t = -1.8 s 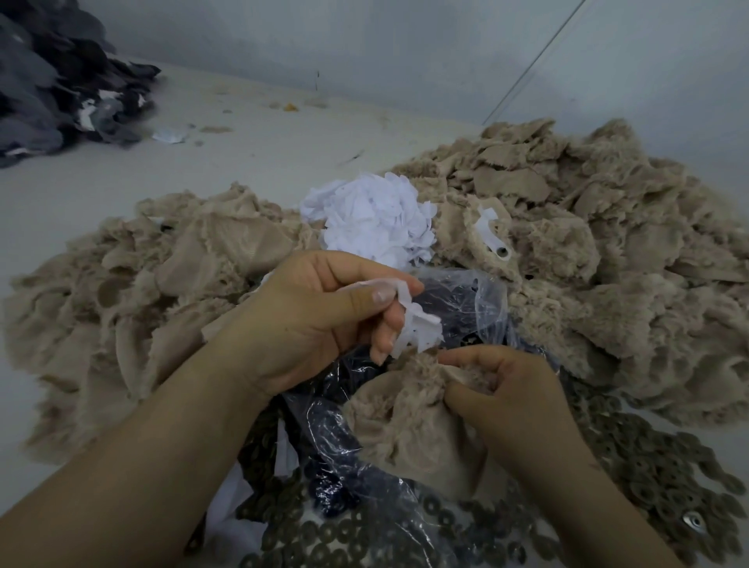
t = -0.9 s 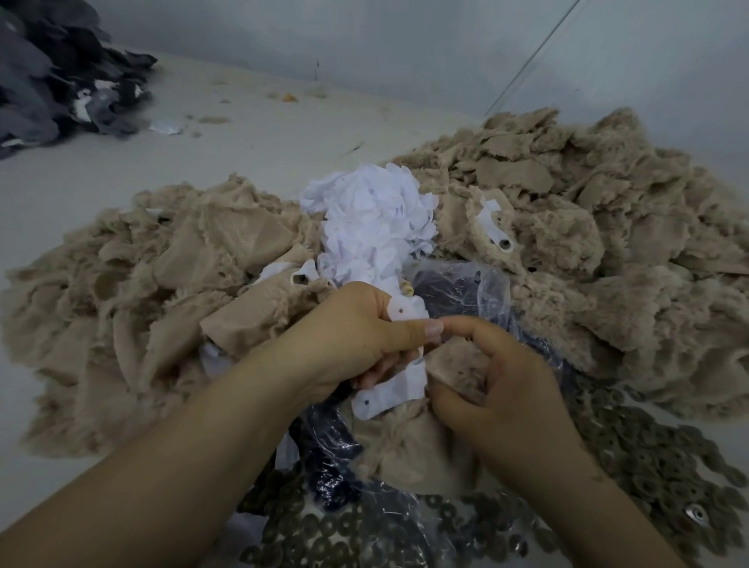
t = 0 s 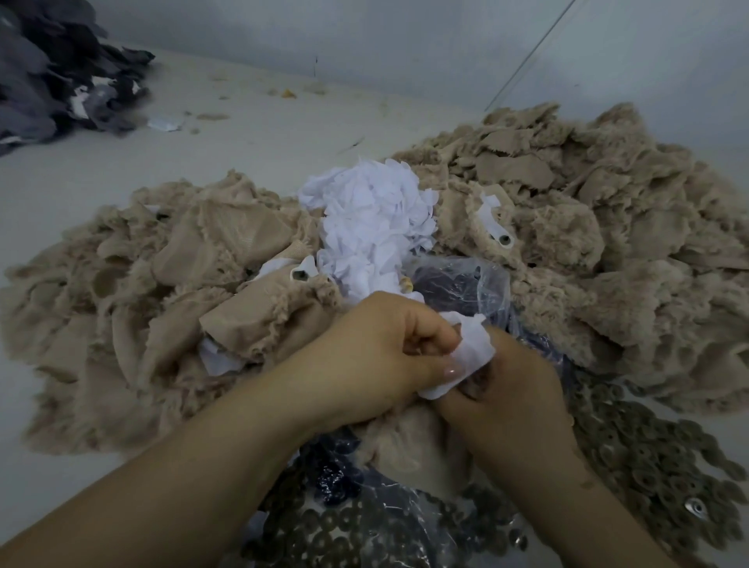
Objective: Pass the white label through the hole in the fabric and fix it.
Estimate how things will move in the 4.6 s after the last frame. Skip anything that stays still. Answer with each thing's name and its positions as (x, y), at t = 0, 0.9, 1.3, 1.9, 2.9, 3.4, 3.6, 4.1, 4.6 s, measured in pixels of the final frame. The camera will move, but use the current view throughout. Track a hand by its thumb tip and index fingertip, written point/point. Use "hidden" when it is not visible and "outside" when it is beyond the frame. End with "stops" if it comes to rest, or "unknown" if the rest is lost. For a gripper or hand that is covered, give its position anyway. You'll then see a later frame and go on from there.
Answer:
beige furry fabric piece: (419, 436) (424, 433) (425, 429) (425, 429) (426, 430) (431, 427) (432, 427) (417, 435) (393, 450)
white label strip: (461, 351) (449, 349) (448, 352) (446, 347) (448, 349) (449, 347) (450, 347) (435, 355) (413, 351)
left hand: (458, 365)/(463, 368) (437, 368)/(423, 348) (427, 377)/(432, 351) (424, 373)/(425, 353) (420, 358)/(419, 346) (416, 355)/(398, 332) (418, 360)/(406, 342) (396, 370)/(388, 359) (369, 379)/(384, 360)
right hand: (417, 372)/(424, 346) (422, 366)/(429, 361) (425, 364)/(426, 359) (419, 361)/(433, 375) (428, 353)/(433, 337) (427, 351)/(435, 329) (425, 354)/(433, 330) (411, 364)/(408, 357) (375, 372)/(376, 341)

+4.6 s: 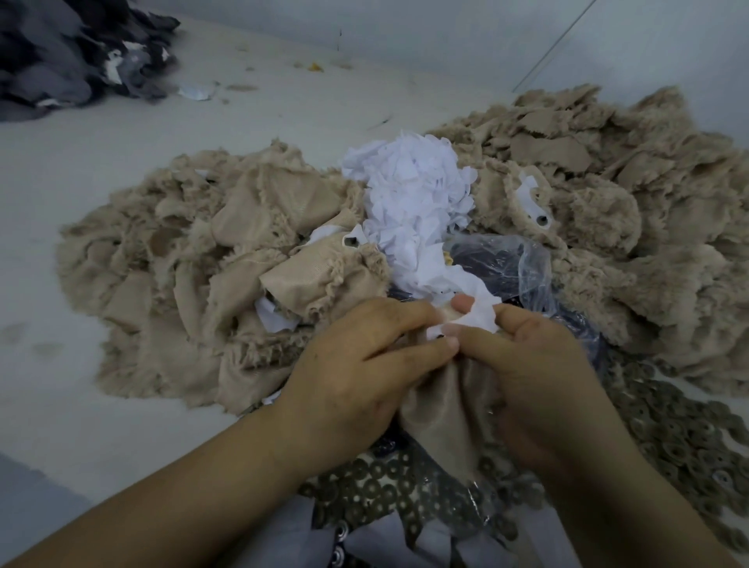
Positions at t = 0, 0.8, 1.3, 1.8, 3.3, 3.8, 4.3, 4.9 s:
beige furry fabric piece: (451, 404) (439, 418) (435, 415) (429, 413) (432, 413) (441, 398) (451, 382) (436, 378)
white label strip: (472, 314) (463, 353) (459, 350) hidden hidden hidden (452, 320) (443, 307)
dark olive washer: hidden hidden (493, 394) hidden hidden hidden (412, 378) hidden
left hand: (428, 339)/(440, 322) (419, 365)/(429, 363) (414, 365)/(426, 360) (414, 350)/(417, 347) (401, 325)/(392, 339) unknown
right hand: (438, 331)/(432, 305) (476, 445)/(489, 438) (501, 397)/(491, 399) (425, 329)/(420, 337) (427, 343)/(420, 334) (493, 278)/(481, 332) (464, 314)/(420, 320) (485, 294)/(436, 290)

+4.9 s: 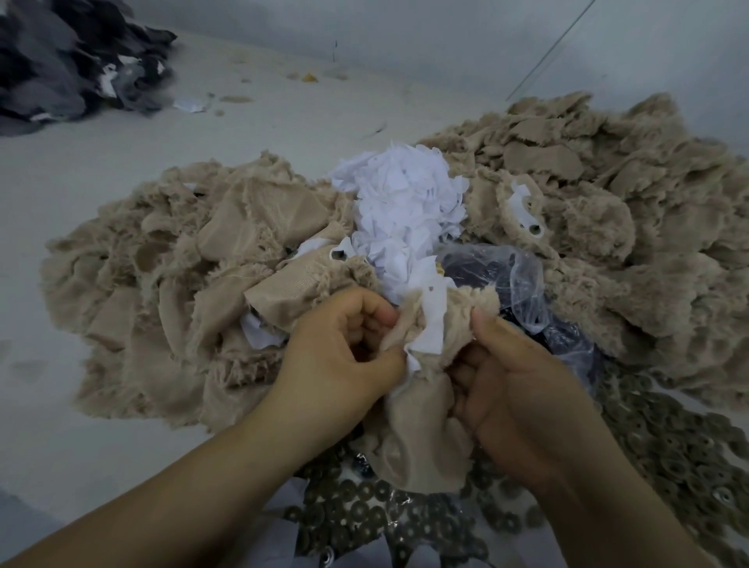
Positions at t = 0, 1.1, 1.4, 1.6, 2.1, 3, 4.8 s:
beige furry fabric piece: (424, 396) (421, 392) (420, 396) (417, 407) (414, 433) (426, 427) (420, 439)
white label strip: (431, 322) (430, 351) (448, 332) (450, 339) (428, 350) (456, 372) (459, 379)
left hand: (411, 349)/(403, 329) (408, 339)/(406, 289) (410, 327)/(418, 311) (404, 342)/(417, 329) (420, 359)/(426, 346) (425, 366)/(426, 348) (425, 362)/(435, 353)
right hand: (472, 309)/(424, 304) (458, 321)/(411, 329) (428, 341)/(411, 341) (438, 347)/(424, 346) (439, 342)/(420, 355) (453, 334)/(435, 345) (621, 421)/(631, 435)

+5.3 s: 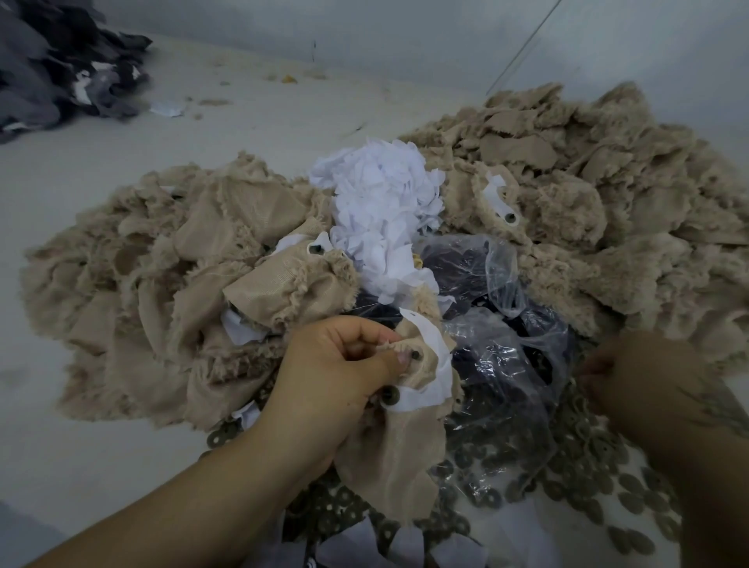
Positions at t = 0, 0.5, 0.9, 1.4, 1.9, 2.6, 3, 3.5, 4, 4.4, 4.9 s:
beige furry fabric piece: (400, 422) (416, 422) (421, 426) (420, 426) (432, 423) (431, 412) (432, 411) (422, 408) (425, 406) (451, 424) (472, 430)
white label strip: (439, 369) (467, 368) (457, 385) (446, 388) (451, 387) (462, 372) (457, 375) (448, 373) hidden hidden hidden
dark olive washer: (390, 395) (419, 389) (424, 387) (419, 387) (430, 389) (455, 373) (451, 368) (439, 363) (465, 360) (474, 365) (486, 359)
left hand: (406, 348)/(410, 344) (443, 339)/(438, 342) (444, 340)/(432, 342) (423, 346)/(424, 344) (435, 344)/(428, 342) (453, 348)/(432, 315) (448, 336)/(448, 304) (441, 330)/(425, 308) (477, 323)/(448, 302) (474, 332)/(448, 313) (475, 328)/(455, 325)
right hand: (592, 377)/(580, 388) (496, 305)/(492, 299) (443, 324)/(438, 298) (428, 344)/(427, 321) (436, 346)/(436, 322) (452, 318)/(450, 307) (448, 322)/(452, 313) (447, 346)/(447, 313) (449, 335)/(457, 316) (462, 328)/(455, 318) (463, 329)/(460, 328)

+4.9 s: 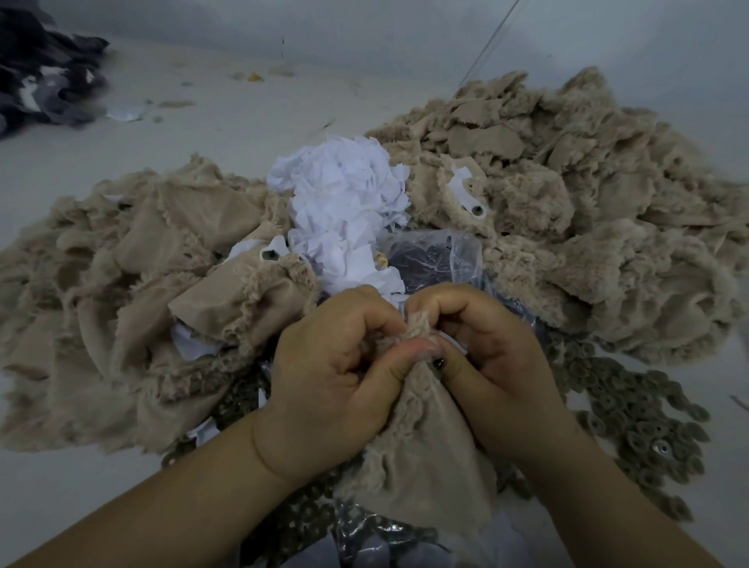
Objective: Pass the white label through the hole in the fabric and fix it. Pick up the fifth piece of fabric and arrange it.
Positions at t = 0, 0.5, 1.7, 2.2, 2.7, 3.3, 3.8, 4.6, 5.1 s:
beige furry fabric piece: (424, 439) (417, 450) (396, 441) (382, 395) (374, 364) (406, 347) (394, 361) (396, 361) (402, 360)
white label strip: hidden (462, 389) hidden (413, 342) (401, 335) (409, 412) (394, 450) (368, 446) (364, 444)
dark olive washer: (438, 363) (442, 411) hidden (394, 355) (372, 359) hidden hidden hidden hidden
heap of dark olive washers: (630, 410) (630, 410) (573, 381) (557, 374) stops
left hand: (423, 332)/(403, 329) (435, 369)/(425, 364) (391, 367)/(415, 355) (371, 333)/(397, 277) (355, 322)/(349, 297) (380, 348)/(390, 295) (357, 308)/(351, 312) (344, 305)/(350, 334) (387, 319)/(357, 345)
right hand: (418, 331)/(413, 330) (468, 325)/(457, 332) (492, 378)/(529, 347) (407, 291)/(437, 361) (390, 333)/(397, 339) (386, 316)/(356, 327) (392, 319)/(370, 305) (385, 318)/(351, 308) (381, 313)/(353, 316)

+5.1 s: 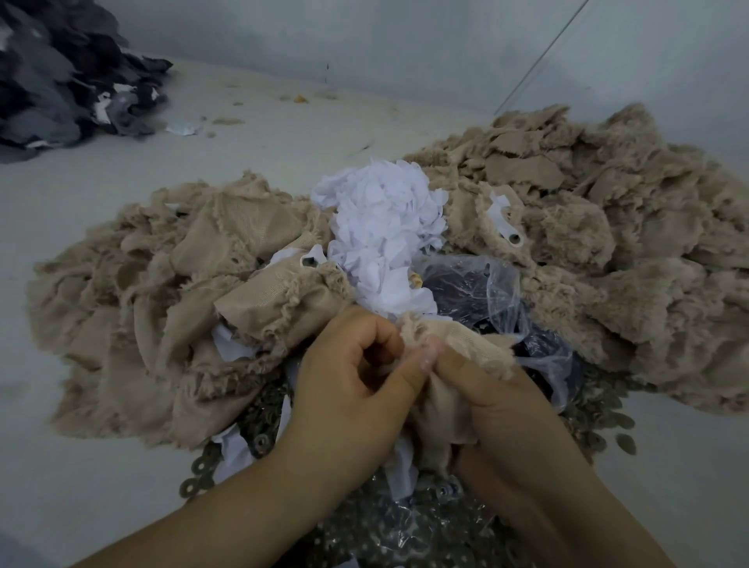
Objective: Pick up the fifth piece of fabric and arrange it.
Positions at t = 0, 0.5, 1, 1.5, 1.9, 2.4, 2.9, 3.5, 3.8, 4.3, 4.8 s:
beige furry fabric piece: (442, 384) (434, 385) (436, 376) (438, 382) (444, 379) (433, 373) (437, 369) (440, 356) (431, 348) (441, 349) (449, 366)
white label strip: (400, 466) (389, 455) (396, 447) (398, 343) (422, 450) (399, 434) (401, 434) (431, 420) (444, 432) (438, 391) (422, 375)
left hand: (432, 343)/(398, 365) (406, 335)/(396, 358) (381, 429)/(401, 437) (406, 354)/(397, 366) (390, 373)/(416, 358) (392, 424)/(400, 387) (400, 440)/(420, 396) (431, 430)/(446, 406) (435, 414)/(451, 401) (447, 396)/(446, 401) (417, 354)/(407, 380)
right hand: (424, 335)/(393, 336) (430, 337)/(386, 333) (438, 328)/(388, 337) (443, 332)/(395, 337) (440, 331)/(396, 332) (449, 323)/(385, 330) (448, 324)/(392, 328) (443, 322)/(402, 316) (441, 328)/(380, 338) (434, 337)/(404, 377) (423, 341)/(398, 374)

